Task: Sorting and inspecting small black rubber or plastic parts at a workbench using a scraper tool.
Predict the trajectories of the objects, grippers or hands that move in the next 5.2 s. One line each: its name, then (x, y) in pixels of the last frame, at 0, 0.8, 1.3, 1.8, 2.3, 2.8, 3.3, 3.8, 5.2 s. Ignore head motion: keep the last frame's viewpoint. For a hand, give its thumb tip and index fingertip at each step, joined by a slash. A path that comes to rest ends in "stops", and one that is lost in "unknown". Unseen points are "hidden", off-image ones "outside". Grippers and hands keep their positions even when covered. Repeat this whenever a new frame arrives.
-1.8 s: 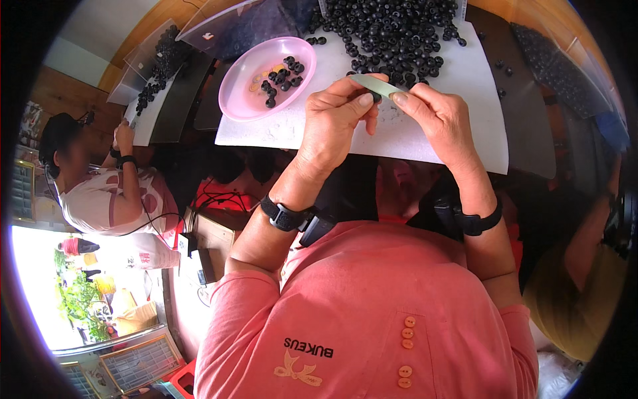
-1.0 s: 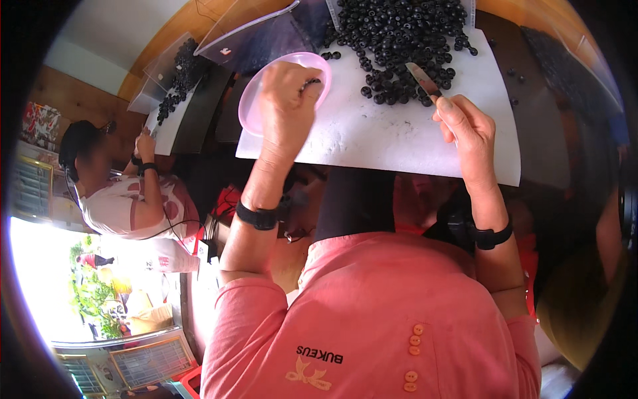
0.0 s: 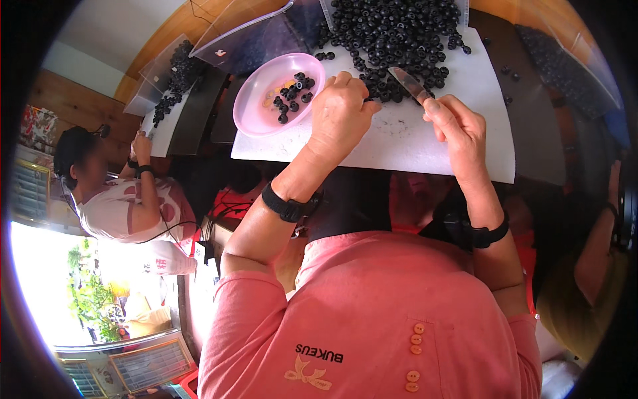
small metal scraper knife: (415, 89) (395, 97) (395, 98) (393, 101) (396, 100) (399, 98) (395, 103) (393, 104) (415, 88)
small black ring part: (370, 100) (377, 102) (379, 102) (376, 103) (375, 106) (376, 100) (372, 104) (352, 96) hidden
left hand: (373, 104)/(362, 97) (370, 104)/(377, 100) (371, 104)/(378, 100) (366, 101)/(374, 100) (368, 104)/(382, 89) (367, 100)/(381, 89) (365, 102)/(379, 88) (346, 96)/(356, 84) (363, 109)/(366, 100)
right hand: (429, 100)/(432, 123) (411, 105)/(423, 124) stops

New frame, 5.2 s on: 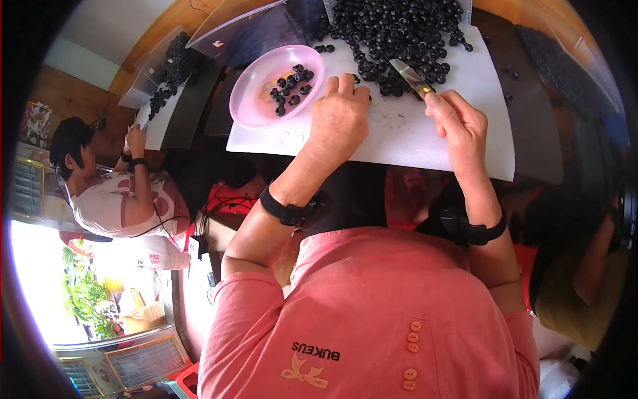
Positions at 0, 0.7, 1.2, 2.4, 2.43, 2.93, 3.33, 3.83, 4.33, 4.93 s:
small metal scraper knife: (416, 82) (410, 83) (398, 90) (395, 96) (396, 96) (393, 99) (411, 86) (410, 85) (418, 86) (416, 84)
small black ring part: (369, 98) (368, 98) (390, 100) (384, 102) (385, 102) (383, 104) (385, 101) (282, 76) hidden hidden
left hand: (362, 102)/(365, 94) (365, 101)/(365, 92) (381, 100)/(388, 96) (379, 100)/(393, 85) (379, 101)/(393, 85) (378, 103)/(391, 87) (381, 102)/(391, 87) (280, 80)/(284, 66) (356, 79)/(350, 75) (357, 103)/(362, 92)
right hand: (430, 94)/(432, 116) (424, 96)/(426, 111) (415, 99)/(427, 121) (412, 104)/(423, 121) (412, 104)/(423, 121) (409, 107)/(423, 123) (422, 101)/(428, 121) (429, 98)/(431, 120) stops

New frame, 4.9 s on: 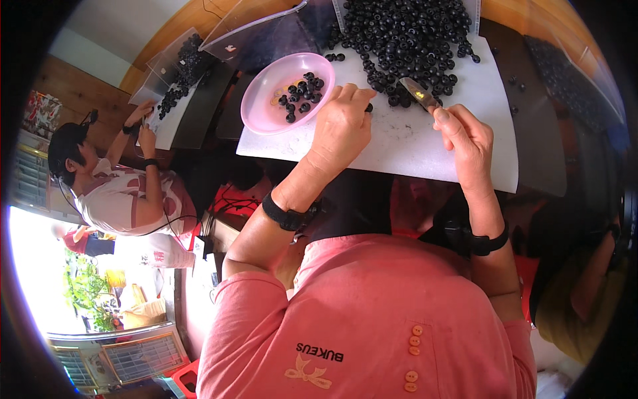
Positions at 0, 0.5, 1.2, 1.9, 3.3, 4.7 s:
small metal scraper knife: (424, 97) (423, 96) (406, 102) (404, 107) (429, 94) (436, 92)
small black ring part: (368, 108) (377, 109) (393, 112) (392, 112) (353, 93) hidden
left hand: (366, 112)/(371, 102) (368, 107)/(364, 100) (383, 108)/(393, 106) (382, 109)/(389, 109) (347, 90)/(354, 80) (383, 103)/(375, 98)
right hand: (438, 110)/(436, 126) (438, 111)/(434, 123) (423, 112)/(434, 133) (419, 116)/(431, 134) (440, 108)/(440, 129) (448, 109)/(438, 119)

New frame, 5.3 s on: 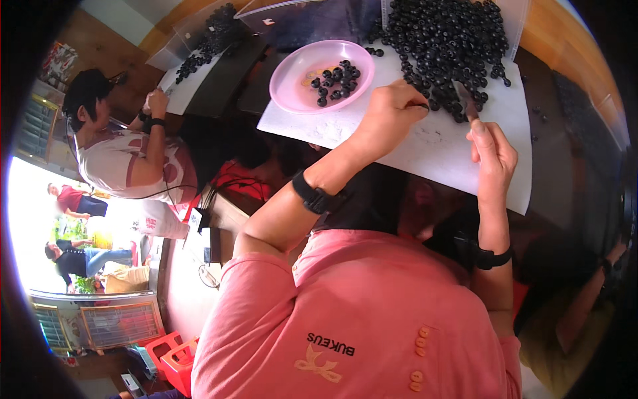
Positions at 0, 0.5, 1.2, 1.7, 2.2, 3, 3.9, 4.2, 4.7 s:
small metal scraper knife: (468, 104) (443, 109) (438, 112) (432, 118) (471, 104) (470, 104) (443, 110) stops
left hand: (423, 112)/(425, 102) (417, 107)/(427, 106) (419, 108)/(428, 103) (421, 110)/(433, 102) (363, 73)/(368, 63) (418, 117)/(423, 110) (421, 113)/(429, 106) (421, 111)/(429, 108) (423, 110)/(436, 101)
right hand: (477, 121)/(471, 137) (455, 121)/(464, 145) (453, 123)/(460, 145) (449, 128)/(458, 148) (482, 123)/(472, 138) (481, 123)/(473, 141) (457, 120)/(465, 146) stops

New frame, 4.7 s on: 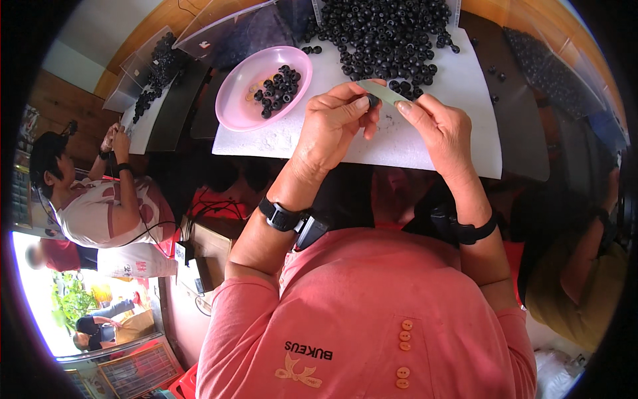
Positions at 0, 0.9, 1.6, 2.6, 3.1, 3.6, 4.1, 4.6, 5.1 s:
small metal scraper knife: (387, 96) (389, 102) (423, 81) (416, 85) (417, 84) (422, 84) (408, 86) (397, 90) (394, 95)
small black ring part: hidden hidden (361, 77) (355, 99) (355, 93) (365, 93) (375, 94) (381, 98) (384, 102)
left hand: (367, 98)/(379, 85) (359, 98)/(371, 85) (364, 82)/(355, 74) (347, 104)/(346, 87) (353, 96)/(353, 86) (362, 97)/(360, 92) (372, 99)/(375, 92) (374, 97)/(381, 92) (377, 100)/(381, 98)
right hand: (404, 103)/(419, 124) (407, 111)/(417, 128) (437, 100)/(431, 118) (430, 100)/(423, 111) (431, 99)/(425, 113) (435, 98)/(431, 114) (422, 100)/(420, 112) (412, 99)/(426, 124) (410, 102)/(421, 123)

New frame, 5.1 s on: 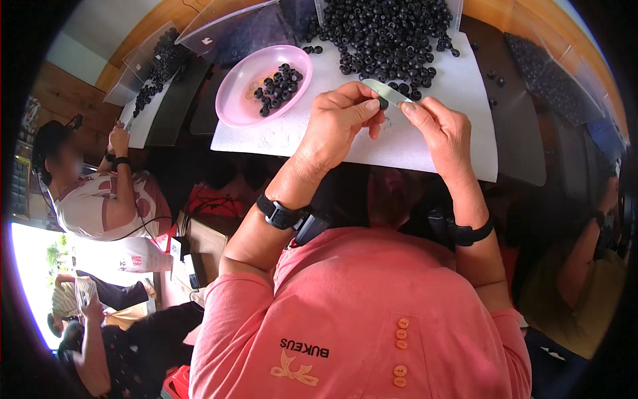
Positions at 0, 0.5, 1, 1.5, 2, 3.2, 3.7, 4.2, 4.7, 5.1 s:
small metal scraper knife: (392, 96) (391, 98) (387, 103) (429, 84) (440, 83) (430, 86) (399, 89) (391, 95) stops
small black ring part: hidden hidden hidden hidden (396, 86) (365, 97) (378, 102) (385, 104) stops
left hand: (375, 101)/(379, 99) (375, 101)/(389, 86) (381, 103)/(393, 95) (288, 73)/(291, 64) (391, 93)/(393, 82) (361, 100)/(360, 96) (374, 105)/(382, 100) (377, 104)/(383, 102) (377, 106)/(387, 101) (380, 105)/(390, 88)
right hand: (408, 103)/(418, 125) (406, 106)/(415, 125) (407, 112)/(417, 129) (437, 100)/(430, 117) (447, 100)/(436, 117) (440, 102)/(429, 113) (414, 101)/(422, 122) (407, 104)/(421, 125) (405, 107)/(418, 125) (404, 109)/(417, 126)

